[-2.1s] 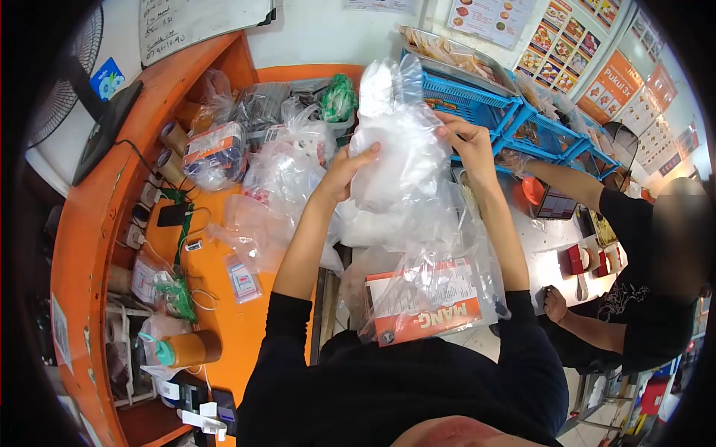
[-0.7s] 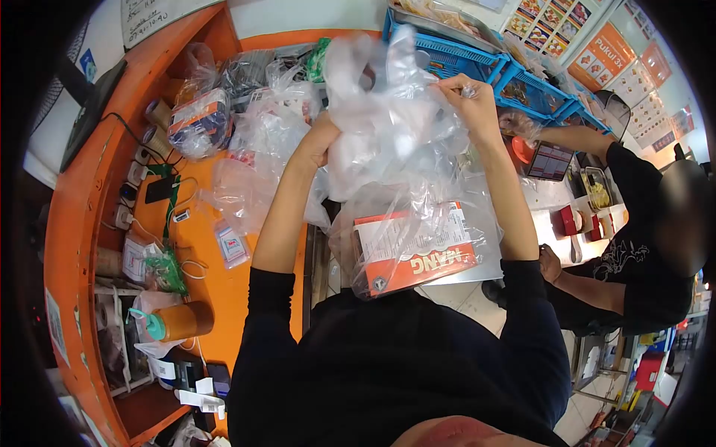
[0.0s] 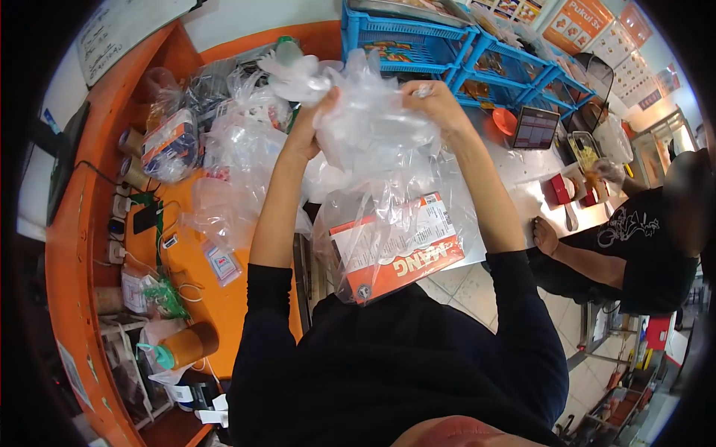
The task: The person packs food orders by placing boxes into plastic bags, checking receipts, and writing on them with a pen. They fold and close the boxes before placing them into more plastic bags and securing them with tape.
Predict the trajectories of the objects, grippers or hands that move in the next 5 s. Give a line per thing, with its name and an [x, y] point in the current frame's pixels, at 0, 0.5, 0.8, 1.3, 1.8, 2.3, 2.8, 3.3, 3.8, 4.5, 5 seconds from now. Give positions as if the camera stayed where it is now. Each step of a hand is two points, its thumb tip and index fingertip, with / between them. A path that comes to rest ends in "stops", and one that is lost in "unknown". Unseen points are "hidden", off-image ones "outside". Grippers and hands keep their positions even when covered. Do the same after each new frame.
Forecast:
orange and blue MANG boxes: [396, 248] [396, 248] [396, 248] [396, 248] [396, 248] [396, 248] [396, 248] [396, 248] [472, 216] [464, 221] [438, 238]
clear plastic bag with boxes: [383, 184] [396, 198] [393, 189] [404, 202] [359, 288] [399, 280] [470, 241] [509, 218] [495, 195] [503, 199] [512, 207]
left hand: [335, 91]/[344, 94] [368, 114]/[360, 117] [383, 94]/[390, 94] [379, 121]/[356, 78] [287, 313]/[297, 308] [280, 288]/[274, 269] [490, 232]/[478, 196] [555, 187]/[545, 167] [506, 216]/[501, 197] [516, 222]/[505, 212] [474, 175]/[473, 198]
right hand: [401, 99]/[396, 98] [520, 96]/[504, 88] [449, 94]/[449, 79] [570, 143]/[556, 122] [296, 309]/[282, 296] [436, 210]/[416, 185] [560, 262]/[574, 209] [505, 222]/[501, 200] [480, 150]/[461, 148] [451, 114]/[453, 112] [538, 203]/[537, 201]

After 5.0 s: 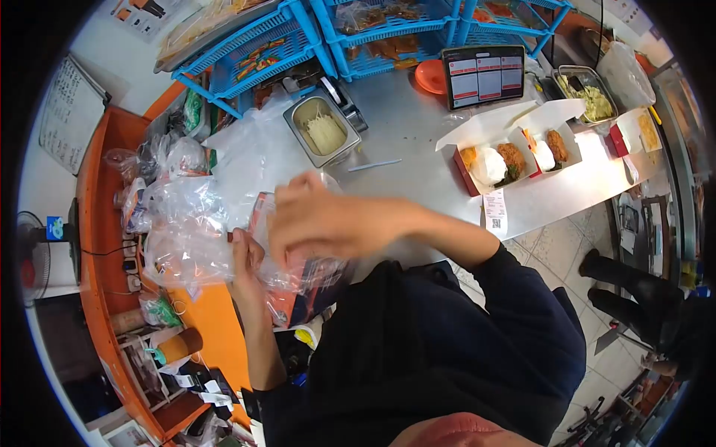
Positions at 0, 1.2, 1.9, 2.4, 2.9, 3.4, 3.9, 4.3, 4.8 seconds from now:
orange and blue MANG boxes: [293, 268] [293, 253] [296, 258] [294, 259] [294, 260] [295, 264] [300, 248] [280, 256] [147, 265]
clear plastic bag with boxes: [280, 263] [274, 276] [277, 271] [276, 271] [280, 281] [279, 282] [278, 266] [280, 240] [137, 250]
empty clear plastic bag: [188, 212] [188, 212] [188, 212] [188, 212] [188, 212] [188, 212] [188, 212] [188, 212] [204, 211]
left hand: [236, 231]/[248, 253] [264, 270]/[256, 259] [268, 266]/[267, 259] [268, 270]/[269, 264] [291, 281]/[273, 271] [284, 275]/[277, 273] [276, 268]/[262, 259] [225, 353]/[180, 324] [206, 223]/[191, 216]
right hand: [294, 263]/[293, 259] [282, 279]/[295, 280] [281, 273]/[285, 243] [282, 269]/[272, 241] [286, 274]/[281, 267] [283, 277]/[285, 272] [301, 290]/[296, 286] [254, 274]/[252, 266] [60, 209]/[66, 225]

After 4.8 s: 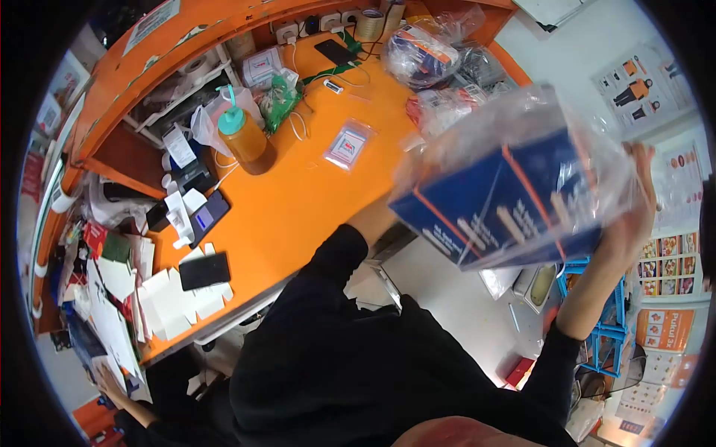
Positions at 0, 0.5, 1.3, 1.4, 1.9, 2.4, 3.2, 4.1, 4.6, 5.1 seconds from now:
orange and blue MANG boxes: [503, 196] [379, 74] [386, 72] stops
clear plastic bag with boxes: [515, 173] [380, 64] stops
empty clear plastic bag: [452, 173] [458, 192] [550, 183] [548, 185] [526, 254] stops
light blue pen: [514, 316] [514, 316] [514, 316] [514, 316] [499, 410] [493, 401] [494, 394] [506, 360] [506, 374] [507, 377]
white paper receipt: [501, 397] [501, 397] [501, 397] [501, 397] [501, 397] [496, 396] [512, 376] [498, 353] stops
left hand: [450, 181]/[444, 150] [440, 225]/[454, 197] [538, 185]/[540, 173] [531, 201]/[535, 182] [516, 311]/[513, 308] [485, 319]/[483, 316] [510, 382]/[502, 385] [480, 364]/[509, 343] stops
right hand: [645, 155]/[630, 145] [385, 47]/[389, 24] [505, 305]/[524, 302] [511, 319]/[523, 316] [500, 402]/[503, 411] [493, 401]/[495, 406] [495, 389]/[498, 387] [493, 351]/[493, 348] [491, 358]/[493, 356] [493, 360]/[493, 360]

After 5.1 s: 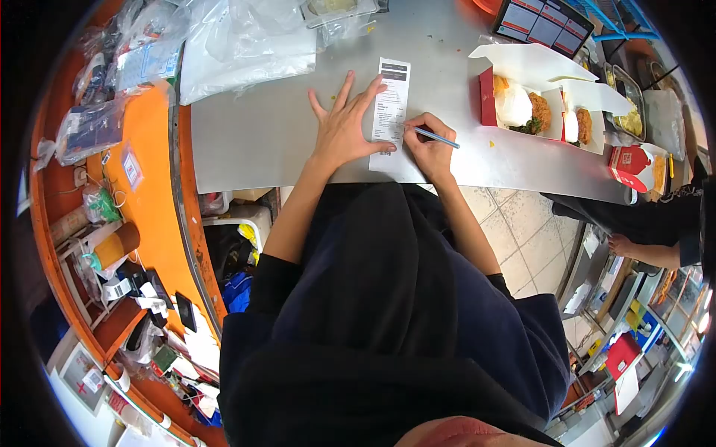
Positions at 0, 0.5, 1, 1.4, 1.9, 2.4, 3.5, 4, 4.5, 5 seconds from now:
light blue pen: [433, 136] [390, 119] [390, 119] [390, 119] hidden hidden hidden hidden hidden hidden
large red and white meal box: [519, 104] [519, 104] [456, 104] [453, 111] [467, 101] [458, 94] [455, 96] [463, 98] [458, 97] [458, 94]
left hand: [392, 148]/[383, 79] [392, 155]/[387, 91] [413, 59]/[418, 34] [415, 84]/[416, 69] [434, 91]/[410, 82] [429, 90]/[463, 68] [438, 123]/[451, 95] [438, 122]/[452, 99] [432, 114]/[443, 90] [435, 118]/[441, 96]
right hand: [410, 126]/[410, 125] [437, 102]/[455, 105] [539, 104]/[555, 95] [507, 139]/[512, 130] [521, 139]/[507, 124] [486, 124]/[505, 97] [398, 9]/[403, 2] outside outside outside

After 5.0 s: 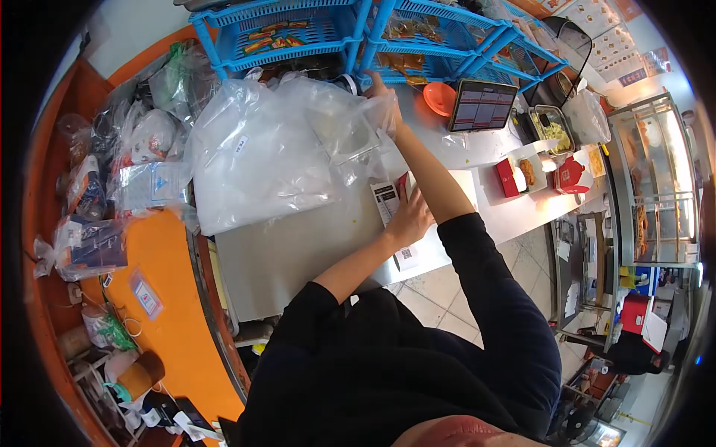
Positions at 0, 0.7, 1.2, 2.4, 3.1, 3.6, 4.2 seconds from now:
large red and white meal box: [439, 192] [441, 193] [441, 193] [437, 188] [425, 168] stops
small red and white meal box: [519, 175] [519, 175] [519, 175] [519, 175] [523, 174] [491, 189] [488, 192]
left hand: [433, 219]/[432, 201] [427, 218]/[433, 195] [430, 216]/[430, 198] [438, 215]/[445, 192] [444, 202]/[456, 170] [478, 188]/[474, 181] [491, 195]/[474, 190]
right hand: [357, 100]/[365, 72] [355, 100]/[368, 74] [357, 92]/[375, 75] [444, 163]/[464, 140] [515, 187]/[537, 173] [530, 193]/[539, 178] [529, 197]/[527, 191]

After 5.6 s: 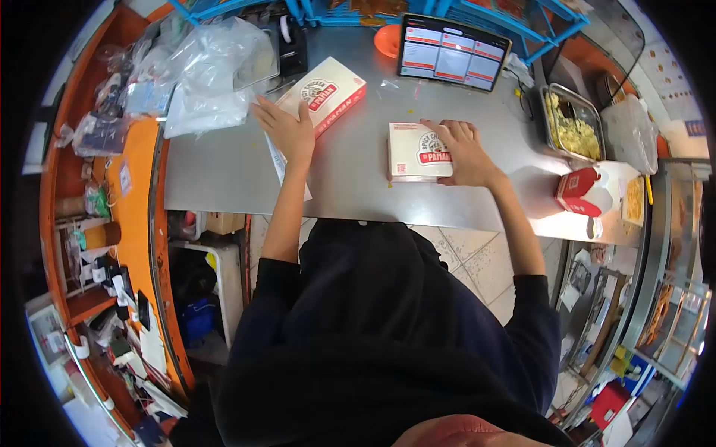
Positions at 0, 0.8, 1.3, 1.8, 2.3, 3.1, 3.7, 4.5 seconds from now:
white paper receipt: [280, 162] [283, 158] [273, 133] [290, 57] [347, 104] [389, 99] [390, 116] [318, 78]
large red and white meal box: [321, 98] [327, 100] [327, 100] [327, 100] [364, 106] [376, 102] [380, 113] [309, 77]
small red and white meal box: [423, 152] [329, 136] [329, 136] [329, 136] [329, 136] hidden hidden hidden
strip of clear tape: hidden [301, 50] [311, 57] [310, 24] hidden hidden hidden hidden
strip of clear tape: hidden hidden hidden hidden hidden [307, 65] [374, 166] hidden
left hand: [306, 101]/[270, 93] [279, 130]/[269, 119] [274, 109]/[271, 108] [285, 77]/[292, 69] [319, 109]/[319, 75] [367, 159]/[355, 119] [366, 151]/[363, 132] [201, 109]/[203, 95]
right hand: [445, 167]/[436, 119] [289, 45]/[298, 50] [299, 70]/[311, 65] [309, 37]/[313, 32] [430, 104]/[421, 108] [300, 66]/[307, 64] [380, 164]/[374, 175] [252, 81]/[247, 65]

